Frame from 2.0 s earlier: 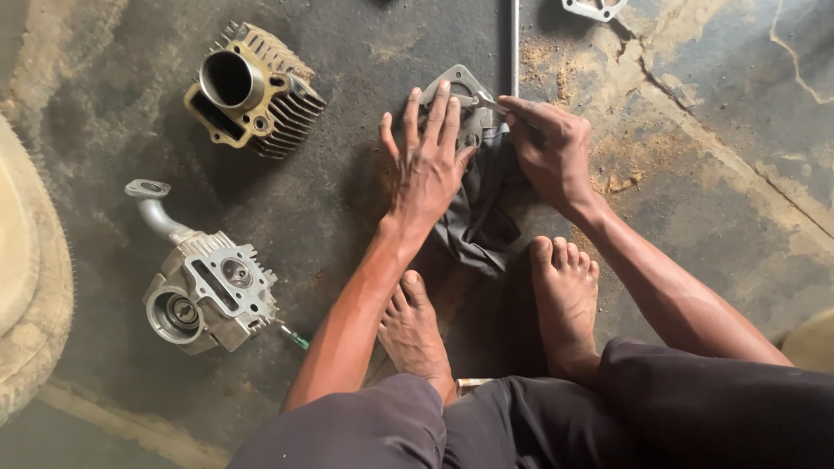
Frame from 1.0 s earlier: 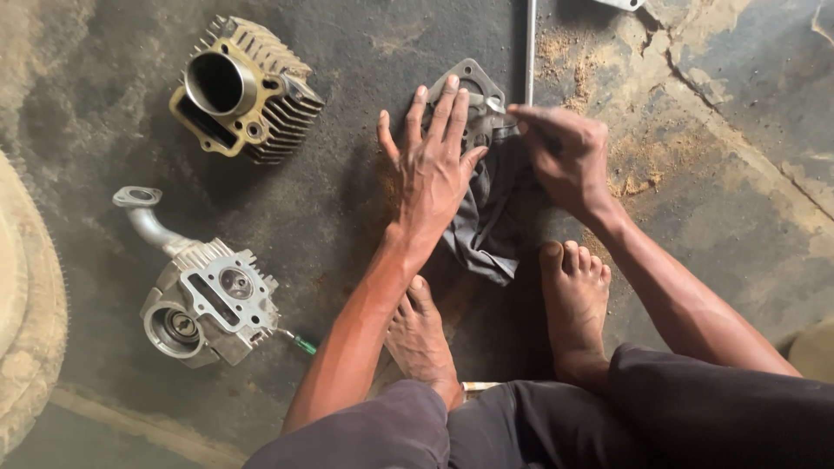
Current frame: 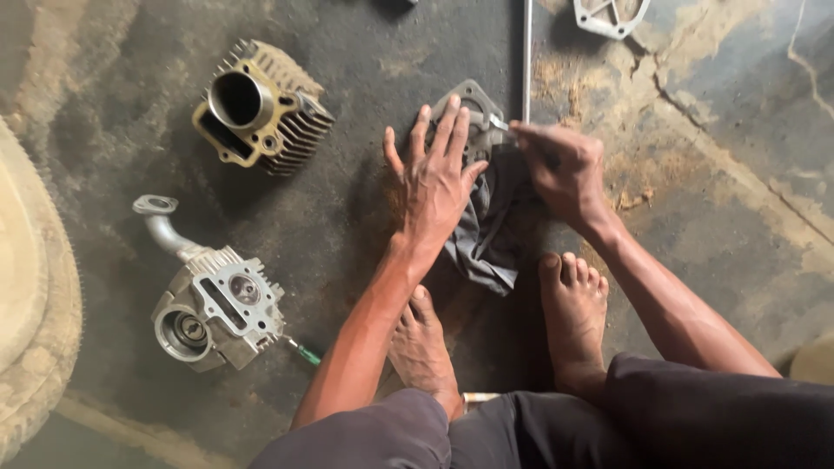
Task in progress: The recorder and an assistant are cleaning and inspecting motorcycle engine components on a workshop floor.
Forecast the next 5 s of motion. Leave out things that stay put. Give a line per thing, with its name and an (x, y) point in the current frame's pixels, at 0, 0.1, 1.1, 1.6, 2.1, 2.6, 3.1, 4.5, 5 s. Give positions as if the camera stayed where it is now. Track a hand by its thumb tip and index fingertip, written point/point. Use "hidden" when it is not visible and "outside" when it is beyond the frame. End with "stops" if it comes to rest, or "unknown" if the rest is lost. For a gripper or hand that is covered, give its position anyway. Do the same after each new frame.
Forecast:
small silver open-ended wrench: (509, 128) (508, 126) (507, 121) (508, 116) (508, 113) (510, 101) (517, 102) stops
right hand: (523, 138)/(515, 124) (523, 137)/(515, 121) (528, 127)/(521, 114) (527, 121)/(519, 110) (527, 119)/(519, 106) (529, 105)/(521, 96) (534, 103)/(527, 97) (532, 106)/(526, 96) (540, 113)/(527, 111)

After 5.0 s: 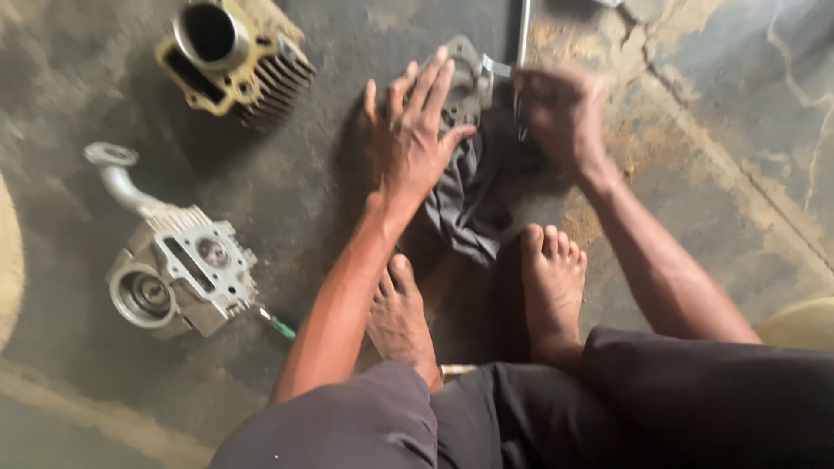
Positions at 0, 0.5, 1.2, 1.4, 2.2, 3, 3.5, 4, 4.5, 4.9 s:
small silver open-ended wrench: (506, 70) (504, 85) (505, 95) (487, 109) (477, 100) (471, 105) (582, 82) (537, 101) (470, 175) (470, 177)
gray cleaning rag: (470, 198) (470, 198) (470, 198) (470, 198) (470, 198) (470, 198) (470, 198) (491, 178) (482, 185) (477, 185)
left hand: (473, 133)/(450, 58) (475, 128)/(452, 54) (476, 131)/(449, 62) (473, 128)/(449, 58) (476, 123)/(449, 54) (469, 122)/(448, 55) (477, 123)/(444, 53) (468, 167)/(462, 162) (459, 177)/(451, 161) (448, 164)/(430, 154)
right hand: (526, 78)/(514, 76) (522, 97)/(515, 94) (512, 112)/(510, 93) (497, 127)/(494, 104) (485, 119)/(482, 94) (478, 124)/(476, 97) (588, 104)/(568, 83) (556, 121)/(523, 119) (474, 188)/(465, 186) (476, 191)/(465, 184)

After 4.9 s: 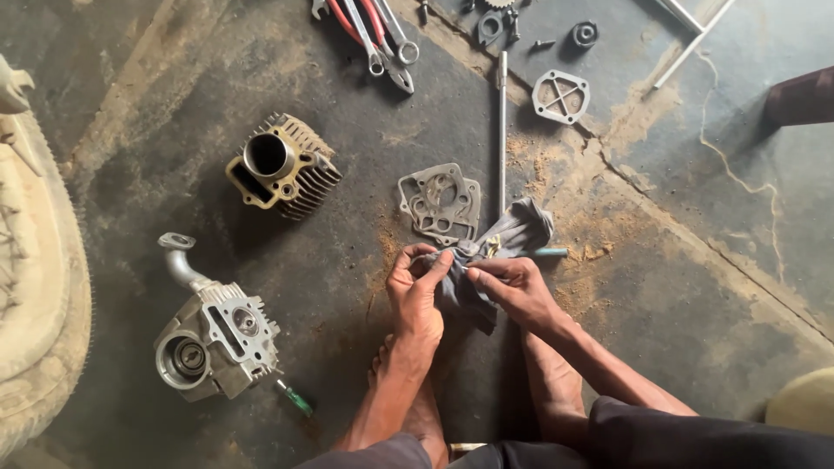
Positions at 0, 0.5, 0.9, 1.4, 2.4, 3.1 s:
small silver open-ended wrench: (467, 267) (485, 267) (466, 273) (464, 280) (469, 164) (469, 173)
gray cleaning rag: (472, 271) (457, 262) (466, 257) (474, 249) hidden (476, 348)
gray gasket with rectangular slot: (437, 199) (437, 199) (437, 199) (437, 199) (437, 199) (450, 212)
gray gasket with round holes: (447, 208) (447, 208) (447, 208) (447, 208) hidden (457, 230)
left hand: (446, 256)/(431, 250) (418, 261)/(408, 248) (453, 266)/(443, 252) (452, 277)/(447, 258) unknown
right hand: (473, 279)/(464, 274) (504, 273)/(490, 271) (485, 283)/(479, 271) (492, 289)/(479, 279) (468, 190)/(463, 152) (466, 193)/(460, 169)

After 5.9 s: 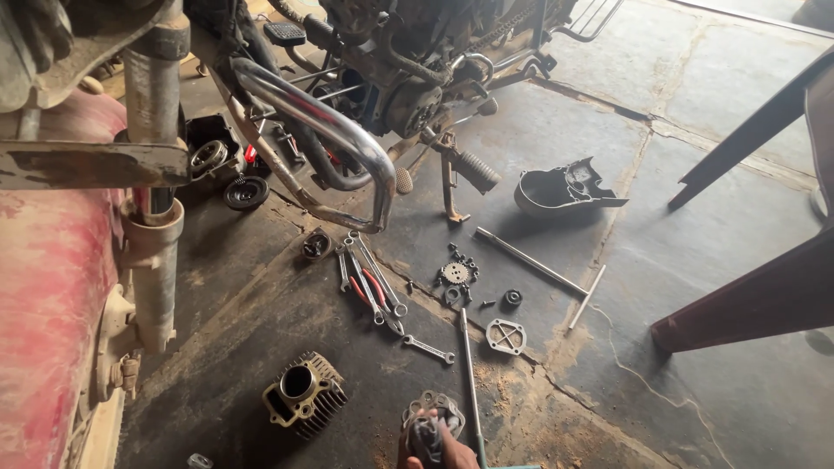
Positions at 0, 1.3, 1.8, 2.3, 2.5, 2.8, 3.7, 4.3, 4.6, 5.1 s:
gray cleaning rag: (426, 440) (443, 407) (400, 417) (446, 386) (405, 392) (413, 383) (395, 419) (426, 414) (434, 403) (445, 406)
gray gasket with rectangular slot: hidden (382, 412) (376, 406) (379, 416) (392, 437) (412, 446) outside (409, 464) (412, 455) (402, 432)
right hand: (411, 453)/(428, 410) (447, 398)/(442, 388) (402, 468)/(381, 440) (461, 384)/(454, 375) (418, 416)/(408, 387) (422, 421)/(415, 390) (408, 437)/(403, 418) (434, 422)/(426, 414) (444, 407)/(434, 406) (463, 385)/(443, 387)

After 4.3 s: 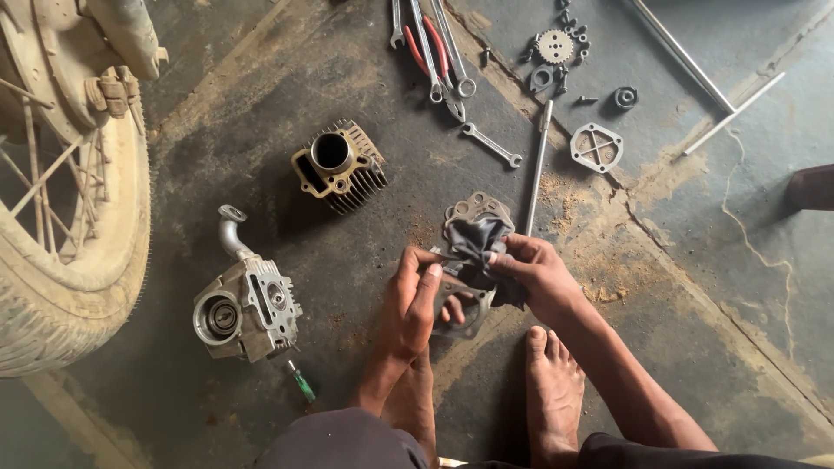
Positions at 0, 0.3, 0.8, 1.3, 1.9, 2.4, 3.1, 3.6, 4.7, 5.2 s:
gray cleaning rag: (482, 250) (493, 240) (509, 248) (470, 284) (520, 253) (474, 268) (469, 262) stops
gray gasket with rectangular slot: (459, 300) (463, 293) (454, 267) (453, 270) (410, 270) (409, 262) (434, 267) (435, 270) (446, 283) (446, 290)
left hand: (433, 268)/(442, 267) (438, 274)/(451, 259) (437, 266)/(443, 269) (432, 269)/(440, 269) (367, 252)/(380, 249) (372, 255)/(393, 241) (395, 258)/(420, 253) (397, 259)/(423, 257) (429, 274)/(430, 266) (433, 277)/(434, 269)
right hand: (491, 261)/(481, 250) (505, 247)/(492, 242) (541, 231)/(509, 225) (468, 298)/(463, 280) (561, 231)/(538, 253) (472, 293)/(470, 277) (465, 267)/(455, 264) (468, 266)/(456, 273) (457, 292)/(457, 286) (460, 282)/(459, 276)

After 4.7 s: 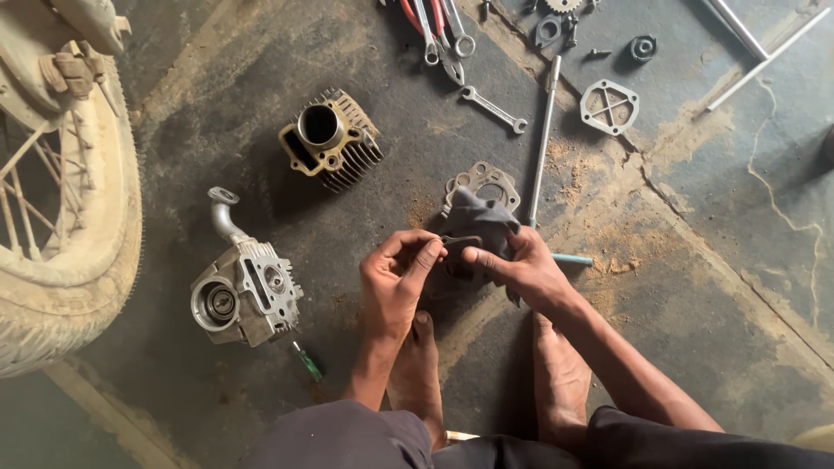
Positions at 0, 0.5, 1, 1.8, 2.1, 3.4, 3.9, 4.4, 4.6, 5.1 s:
gray cleaning rag: (477, 234) (476, 235) (487, 225) (503, 219) (530, 209) (445, 256) (448, 262) (434, 263) (434, 258) (430, 266)
gray gasket with rectangular slot: (455, 253) (454, 261) (451, 248) (458, 249) (437, 230) (416, 234) (397, 243) (400, 234) stops
left hand: (436, 246)/(437, 237) (440, 248)/(441, 239) (436, 245)/(434, 234) (456, 261)/(451, 245) (425, 242)/(426, 224) (363, 240)/(418, 205) (346, 244)/(395, 203) (354, 246)/(397, 201) (351, 247)/(395, 206) (338, 246)/(403, 200)
right hand: (466, 262)/(467, 254) (470, 251)/(468, 244) (479, 236)/(482, 241) (482, 243)/(487, 244) (533, 216)/(527, 209) (438, 309)/(418, 293) (472, 309)/(450, 292) (436, 296)/(420, 281) (427, 304)/(412, 291) (402, 339)/(413, 304)

